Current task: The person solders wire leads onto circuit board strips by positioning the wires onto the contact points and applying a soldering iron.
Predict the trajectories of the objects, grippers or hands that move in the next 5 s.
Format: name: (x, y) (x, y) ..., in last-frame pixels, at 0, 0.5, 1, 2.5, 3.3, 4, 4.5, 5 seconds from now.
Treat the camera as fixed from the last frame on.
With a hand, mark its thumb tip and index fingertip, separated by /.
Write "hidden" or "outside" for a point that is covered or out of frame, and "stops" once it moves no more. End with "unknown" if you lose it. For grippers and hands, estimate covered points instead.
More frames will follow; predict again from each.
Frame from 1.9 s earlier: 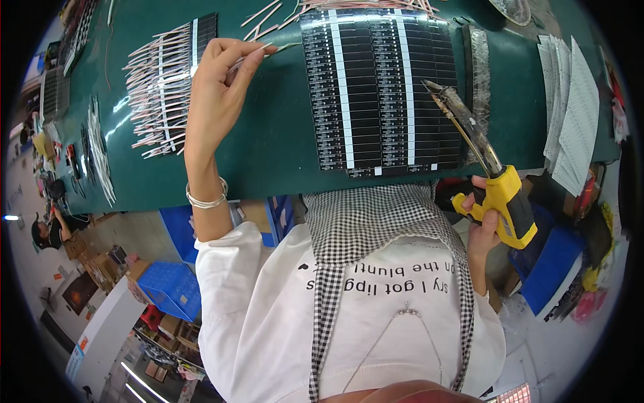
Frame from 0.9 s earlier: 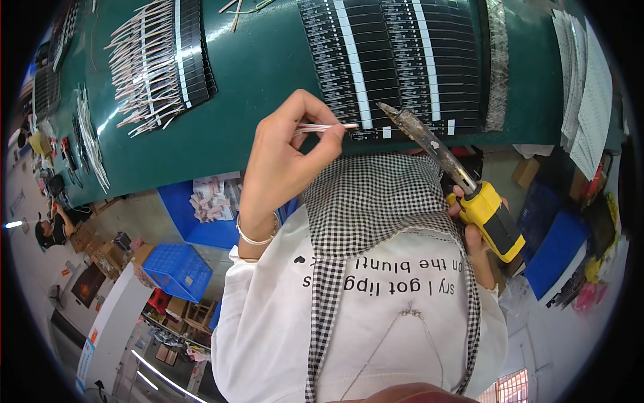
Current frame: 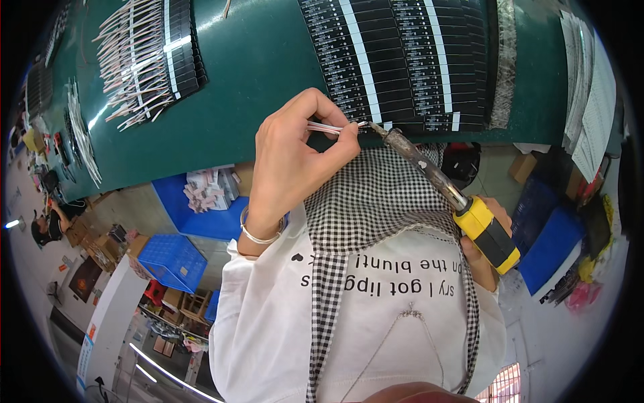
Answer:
bunch of white and red wire leads: (325, 128) (328, 128) (325, 129) (267, 107) (307, 108) (316, 106) stops
left hand: (351, 130)/(334, 126) (354, 131)/(337, 127) (350, 124)/(336, 125) (270, 114)/(281, 93) (329, 120)/(313, 112) (339, 123)/(320, 117) (336, 121)/(323, 118) (343, 124)/(323, 121)
right hand: (453, 249)/(469, 203) (456, 250)/(468, 205) (452, 226)/(475, 199) (451, 226)/(475, 193) (448, 227)/(476, 192) (444, 237)/(470, 200) (446, 246)/(472, 200) (446, 240)/(472, 199)

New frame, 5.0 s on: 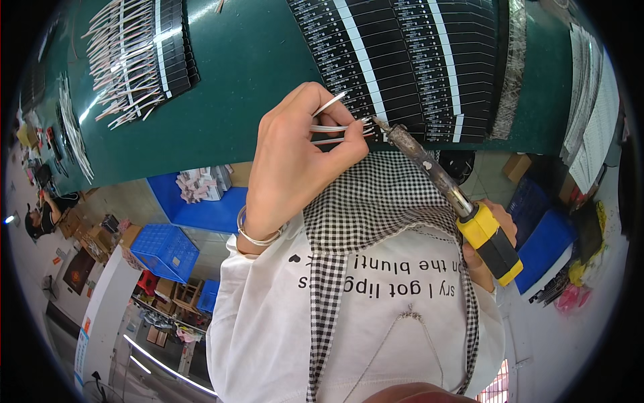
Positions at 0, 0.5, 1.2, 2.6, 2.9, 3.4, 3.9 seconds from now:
bunch of white and red wire leads: (328, 105) (328, 102) (298, 99) (332, 105) stops
left hand: (356, 129)/(336, 125) (354, 130)/(334, 124) (323, 121)/(308, 111) (357, 123)/(338, 119) (353, 122)/(336, 120) (354, 120)/(338, 122) (357, 125)/(336, 124)
right hand: (447, 244)/(474, 206) (447, 247)/(476, 205) (450, 224)/(478, 202) (453, 246)/(478, 207) (460, 260)/(474, 213) (452, 244)/(477, 204) (459, 260)/(477, 209)

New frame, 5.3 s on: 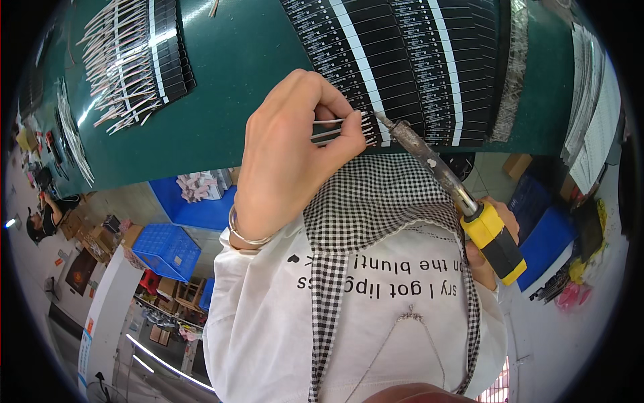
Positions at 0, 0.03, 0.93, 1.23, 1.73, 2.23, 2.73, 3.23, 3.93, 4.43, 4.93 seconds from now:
yellow soldering gun: (469, 208) (468, 208) (477, 210) (472, 209) (476, 214) (484, 203) (492, 201) (489, 201) (472, 205) (479, 208) (477, 208)
bunch of white and red wire leads: (328, 121) (328, 121) (337, 127) (335, 128) (339, 129) (327, 128) (272, 110) (334, 122) (327, 125) stops
left hand: (349, 120)/(334, 112) (349, 119)/(334, 112) (355, 120)/(340, 118) (354, 120)/(340, 118) (356, 124)/(340, 121) (347, 125)/(330, 117) (275, 112)/(269, 99) (348, 129)/(335, 115) (348, 116)/(335, 113) stops
right hand: (451, 236)/(478, 202) (450, 240)/(477, 203) (454, 246)/(484, 205) (453, 245)/(481, 201) (460, 258)/(477, 211) (464, 261)/(491, 196) (466, 242)/(497, 197) (461, 236)/(493, 195) (461, 256)/(478, 207) (452, 248)/(482, 202) (454, 252)/(477, 207)

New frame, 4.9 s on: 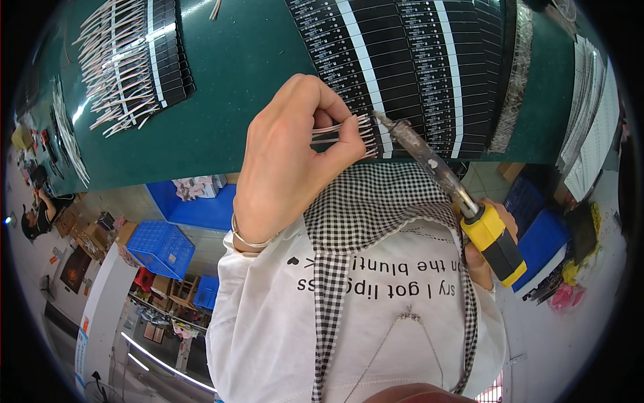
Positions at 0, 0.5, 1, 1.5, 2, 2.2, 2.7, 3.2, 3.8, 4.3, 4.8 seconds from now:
yellow soldering gun: (470, 209) (478, 205) (472, 203) (469, 205) (473, 208) (476, 204) (475, 183) (478, 176) (479, 171) (482, 171) (484, 174)
bunch of white and red wire leads: (327, 129) (330, 132) (324, 127) (330, 128) (326, 126) (325, 126) (305, 113) stops
bunch of white and red wire leads: hidden hidden hidden hidden hidden hidden hidden hidden outside (283, 53) (282, 55)
left hand: (345, 121)/(332, 117) (351, 123)/(339, 117) (349, 119)/(336, 114) (354, 120)/(341, 116) (352, 118)/(339, 117) (349, 119)/(336, 118) (321, 88)/(298, 72) outside outside (263, 65)/(258, 36) (303, 59)/(295, 38)
right hand: (447, 251)/(470, 208) (453, 234)/(483, 202) (450, 238)/(480, 201) (447, 241)/(476, 202) (462, 254)/(473, 201) (452, 232)/(480, 199) (451, 225)/(474, 190) (459, 222)/(472, 183) (462, 216)/(473, 179) (466, 214)/(471, 179) (463, 217)/(466, 183)

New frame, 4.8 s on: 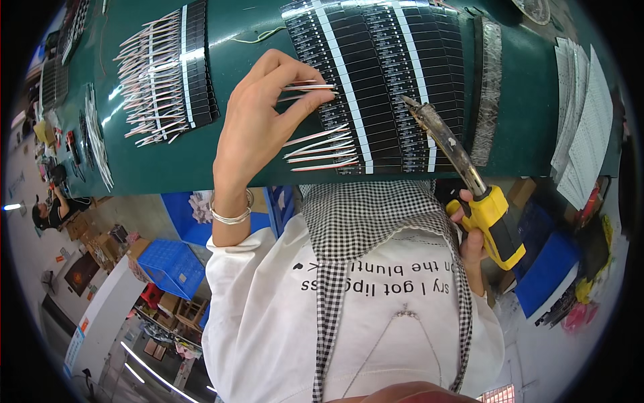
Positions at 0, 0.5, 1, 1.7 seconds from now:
yellow soldering gun: (479, 189) (477, 188) (475, 190) (464, 203)
bunch of white and red wire leads: (306, 89) (312, 110) (331, 115) (321, 130)
left hand: (322, 93)/(316, 76) (312, 110)/(313, 103) (325, 119)/(337, 100) (345, 134)/(329, 133)
right hand: (461, 229)/(465, 201) (461, 228)/(461, 203) (457, 228)/(457, 209) (448, 237)/(470, 200)

